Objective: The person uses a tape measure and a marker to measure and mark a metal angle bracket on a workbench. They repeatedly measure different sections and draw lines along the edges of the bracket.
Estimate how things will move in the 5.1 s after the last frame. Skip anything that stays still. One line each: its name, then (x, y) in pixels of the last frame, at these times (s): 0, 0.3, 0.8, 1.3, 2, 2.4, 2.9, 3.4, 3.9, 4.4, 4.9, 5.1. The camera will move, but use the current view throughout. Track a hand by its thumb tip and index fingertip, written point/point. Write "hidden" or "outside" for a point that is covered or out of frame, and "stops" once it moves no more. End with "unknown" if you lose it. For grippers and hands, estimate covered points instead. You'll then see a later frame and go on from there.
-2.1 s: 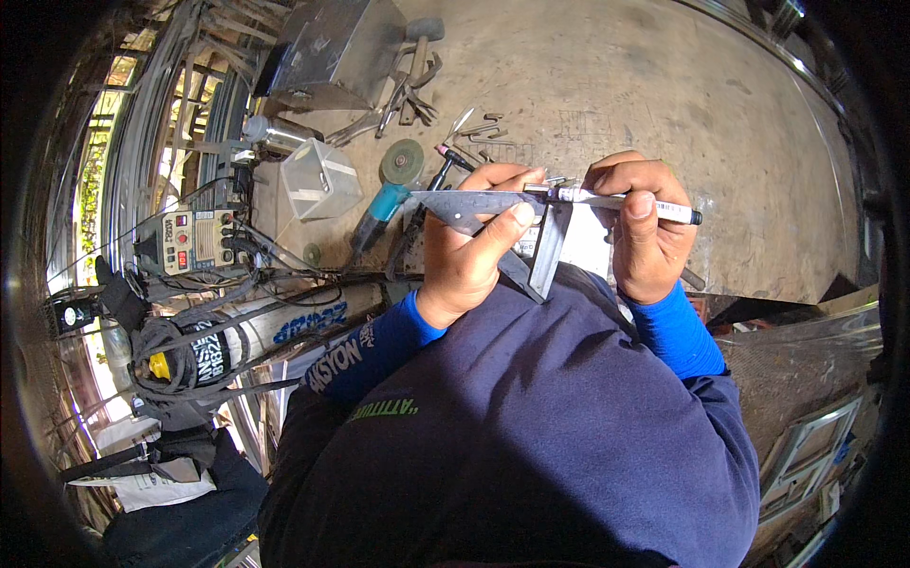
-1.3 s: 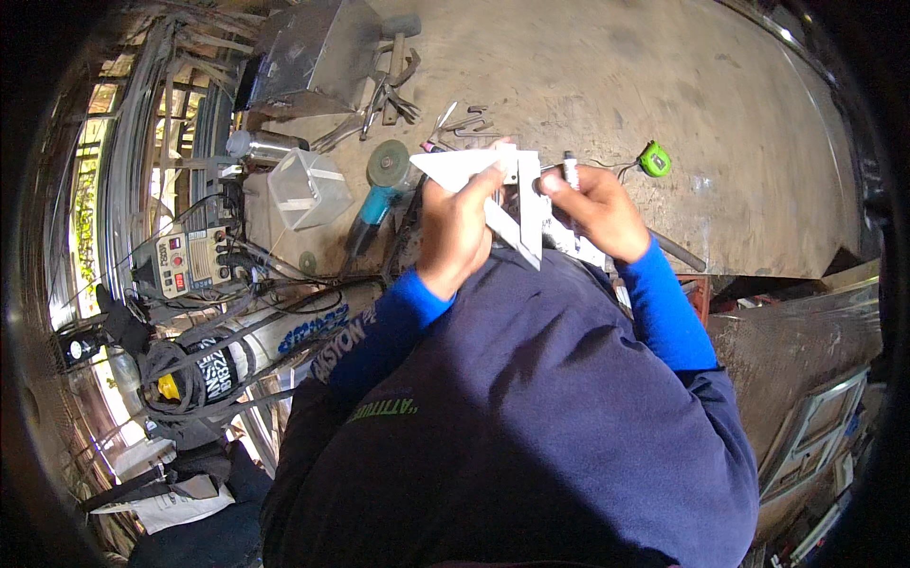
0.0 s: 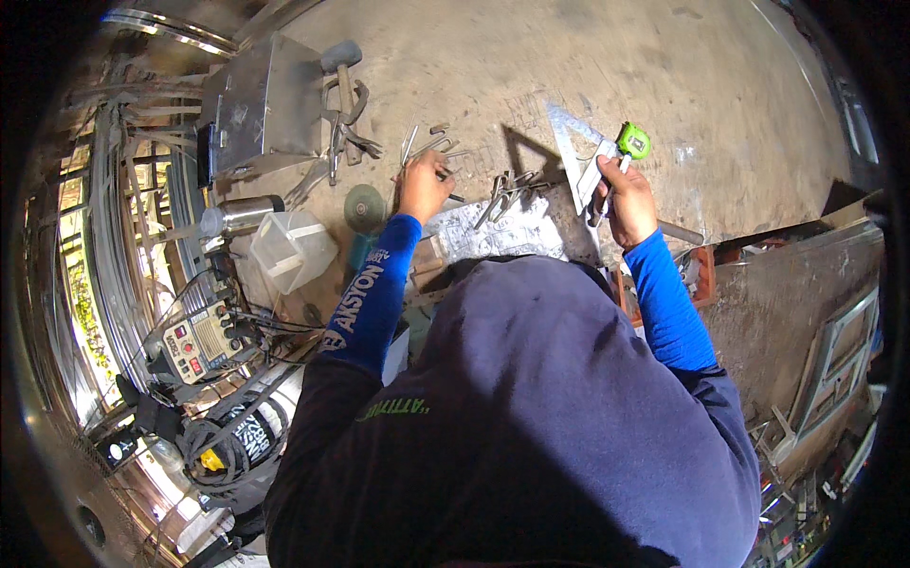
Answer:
metal triangle square: (579, 151) (558, 152) (515, 191) (483, 224) (464, 227) (461, 225) (462, 221) (464, 215) (461, 202) (470, 210) stops
white marker with black end: (613, 187) (606, 190) (583, 208) (579, 242) (561, 247) (557, 243) (557, 243) (555, 238) (549, 225) (620, 178) (591, 192) (592, 191)
small metal bracket: (444, 172) (471, 154) (494, 234) (503, 219) (487, 186) (486, 187) (489, 185) (493, 181) (487, 172) (503, 182) stops
left hand: (451, 179)/(444, 160) (483, 163)/(465, 162) (480, 204)/(503, 171) (506, 244)/(493, 175) (478, 221)/(490, 194) (479, 213)/(492, 200) (483, 211)/(498, 201) (486, 210)/(500, 199) (477, 197)/(486, 192) (493, 206)/(501, 207) (494, 214)/(502, 214) (493, 213)/(501, 212)
right hand: (601, 159)/(601, 175) (590, 166)/(588, 180) (556, 197)/(545, 202) (538, 235)/(535, 244) (516, 237)/(508, 240) (515, 235)/(504, 237) (516, 233)/(499, 230) (511, 231)/(497, 231) (517, 208)/(511, 220) (620, 164)/(596, 155) (571, 185)/(564, 177) (573, 184)/(565, 177)

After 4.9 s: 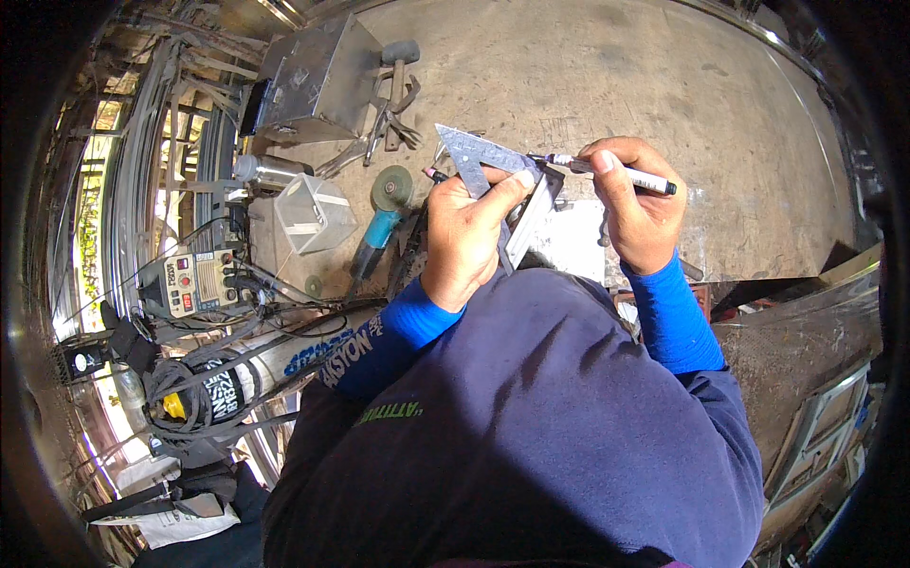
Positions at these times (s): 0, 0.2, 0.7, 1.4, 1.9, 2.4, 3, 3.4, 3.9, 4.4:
metal triangle square: (502, 179) (503, 179) (499, 178) (540, 192) (583, 169) (529, 174) (531, 162) (521, 176) stops
white marker with black end: (609, 170) (609, 170) (645, 192) (575, 206) (611, 204) (587, 188) (605, 188) (596, 198) stops
small metal bracket: (536, 160) (537, 160) (530, 159) (515, 194) hidden hidden hidden hidden hidden hidden
left hand: (523, 181)/(530, 183) (523, 181)/(530, 182) (518, 180)/(523, 178) (516, 182)/(513, 177) (483, 151)/(479, 148) (529, 159)/(535, 147) (532, 194)/(543, 127) (538, 179)/(545, 157) (530, 171)/(537, 151) (537, 168)/(543, 152)
right hand: (593, 161)/(587, 157) (594, 160)/(588, 157) (628, 160)/(613, 176) (556, 192)/(560, 208) (597, 179)/(598, 198) (562, 172)/(552, 172) (576, 165)/(566, 142) (565, 175)/(552, 139) (558, 178)/(544, 141) (560, 177)/(546, 142)

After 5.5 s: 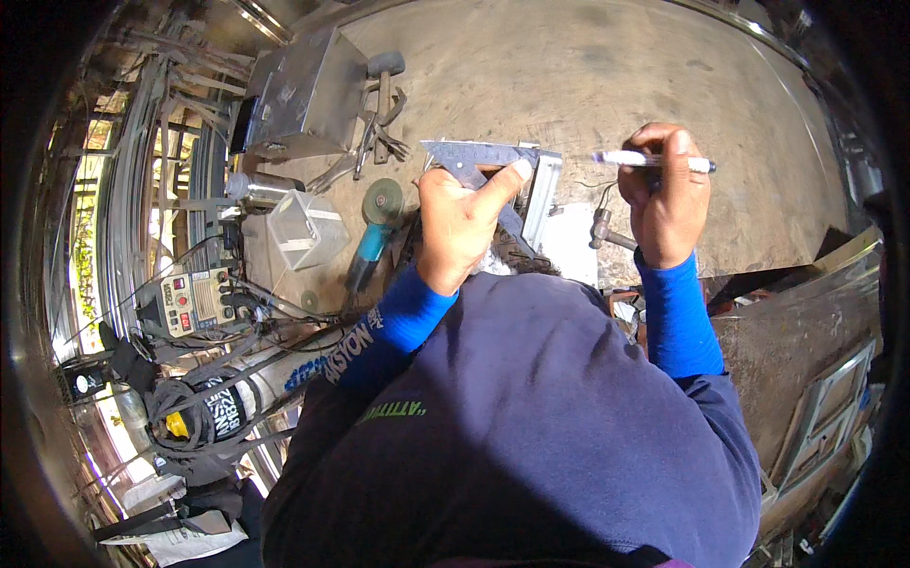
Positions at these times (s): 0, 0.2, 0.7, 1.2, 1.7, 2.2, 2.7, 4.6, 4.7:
metal triangle square: (505, 179) (507, 182) (506, 183) (503, 182) (509, 196) (549, 182) (579, 187) (514, 187) (514, 186)
white marker with black end: (651, 160) (626, 164) (611, 161) (624, 166) (551, 211) (583, 210) (608, 218) (592, 219) (593, 218)
small metal bracket: (528, 148) (532, 149) (534, 153) (529, 154) (522, 186) hidden hidden hidden hidden
small metal bracket: (463, 141) (463, 141) (463, 141) (463, 141) (463, 141) (463, 141) (457, 133) (538, 164) (539, 162)
left hand: (519, 172)/(520, 161) (524, 177)/(524, 166) (524, 180)/(524, 170) (521, 175)/(523, 174) (521, 190)/(518, 192) (469, 170)/(467, 170) (464, 153)/(462, 143) (532, 181)/(536, 172) (533, 180)/(537, 170)
right hand: (680, 134)/(635, 140) (627, 139)/(608, 149) (607, 137)/(591, 149) (621, 140)/(607, 156) (526, 201)/(528, 217) (565, 191)/(568, 208) (593, 196)/(594, 215) (556, 197)/(542, 205) (556, 196)/(542, 204)

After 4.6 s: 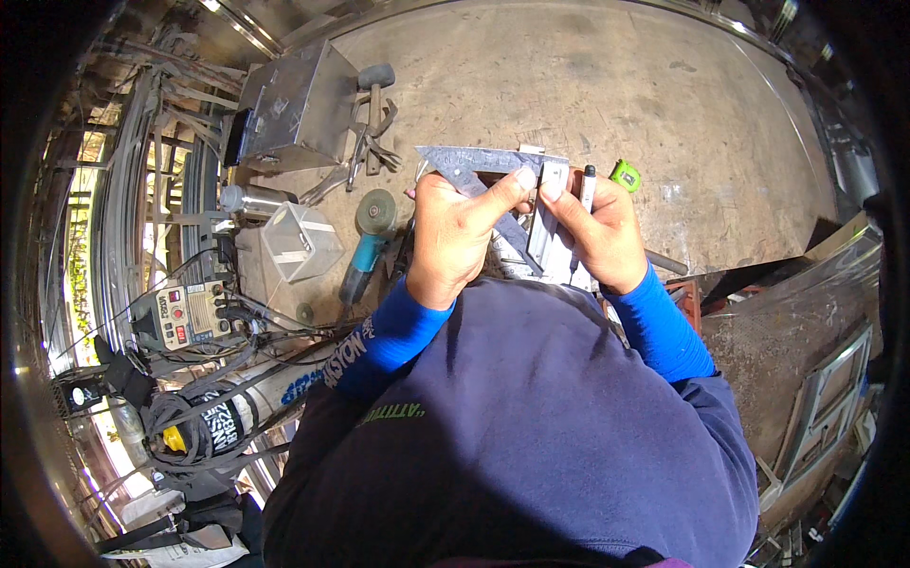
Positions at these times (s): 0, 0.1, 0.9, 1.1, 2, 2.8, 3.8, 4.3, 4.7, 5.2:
metal triangle square: (506, 185) (507, 184) (503, 177) (506, 180) (504, 181) (556, 183) (517, 186) (507, 187) (516, 175) (507, 167)
white marker with black end: (583, 213) (583, 212) (611, 197) (627, 173) (640, 183) (589, 211) (578, 192) (574, 204) (584, 207) (581, 209)
small metal bracket: (456, 171) (456, 171) (456, 171) (456, 171) (456, 171) (456, 171) (498, 154) (532, 161) (553, 155) (545, 149)
left hand: (523, 178)/(527, 169) (525, 177)/(528, 168) (522, 169)/(520, 166) (525, 170)/(522, 174) (520, 175)/(521, 175) (455, 181)/(458, 184) (500, 181)/(502, 168) (526, 191)/(517, 156) (489, 219)/(524, 171) (526, 174)/(531, 154)
right hand: (547, 193)/(533, 202) (547, 192)/(534, 201) (652, 134)/(584, 163) (648, 146)/(612, 152) (641, 148)/(623, 167) (572, 190)/(576, 206) (552, 177)/(550, 194) (547, 184)/(541, 156) (556, 184)/(555, 151) (546, 182)/(547, 152)

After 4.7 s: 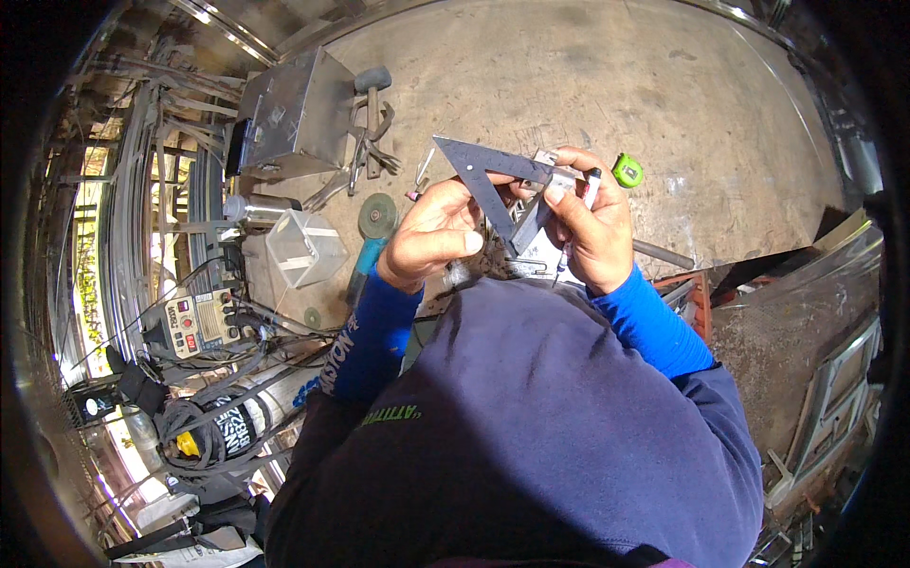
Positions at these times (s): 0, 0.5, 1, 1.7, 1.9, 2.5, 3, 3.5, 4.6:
metal triangle square: (508, 185) (498, 177) (498, 176) (499, 175) (499, 177) (505, 183) (506, 185) (505, 184) (540, 177)
white marker with black end: (580, 213) (576, 216) (576, 217) (570, 211) (615, 212) (625, 159) (613, 167) (612, 169) (579, 202)
left hand: (480, 232)/(516, 179) (518, 183)/(522, 162) (518, 176)/(525, 163) (516, 167)/(521, 163) (516, 172)/(519, 168) (526, 179)/(526, 177) (528, 181)/(531, 179) (527, 181)/(529, 183) (470, 177)/(451, 165)
right hand: (550, 191)/(548, 157) (539, 191)/(540, 158) (543, 190)/(538, 160) (544, 173)/(530, 158) (633, 144)/(594, 160) (716, 178)/(660, 169) (682, 171)/(629, 170) (673, 177)/(627, 171) (561, 178)/(561, 196)

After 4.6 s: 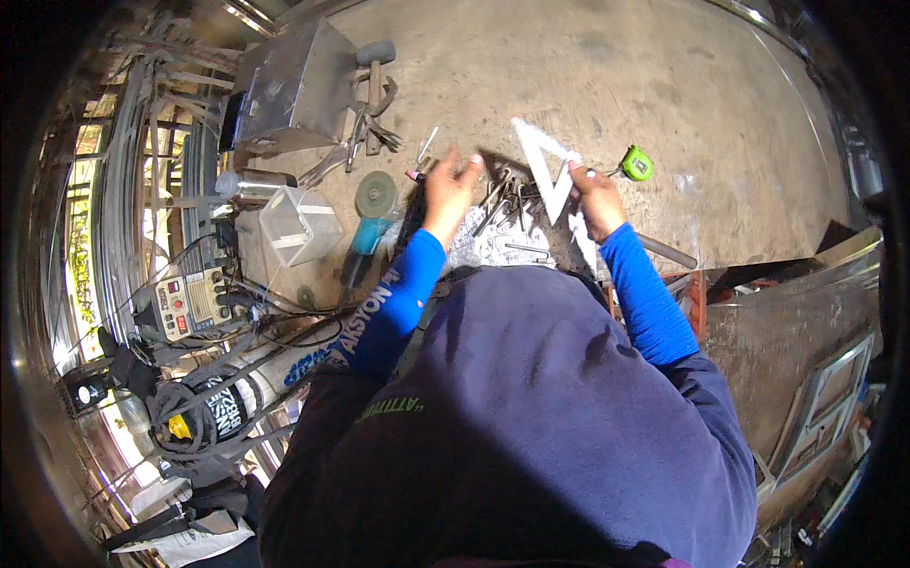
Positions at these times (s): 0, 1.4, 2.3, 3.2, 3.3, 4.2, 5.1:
metal triangle square: (547, 163) (547, 165) (535, 164) (517, 178) (518, 174) (500, 181) (498, 182)
white marker with black end: (586, 192) (598, 201) (603, 183) (587, 177) (590, 171) (577, 177) (577, 178)
small metal bracket: hidden (499, 131) (554, 142) (517, 144) stops
left hand: (475, 159)/(454, 145) (494, 137)/(496, 128) (545, 163)/(547, 120) (517, 174)/(510, 132) stops
right hand: (570, 165)/(567, 184) (582, 171)/(577, 179) (574, 157)/(570, 170) (553, 172)/(559, 189) (558, 165)/(561, 183) (537, 173)/(537, 188) (539, 173)/(537, 183)

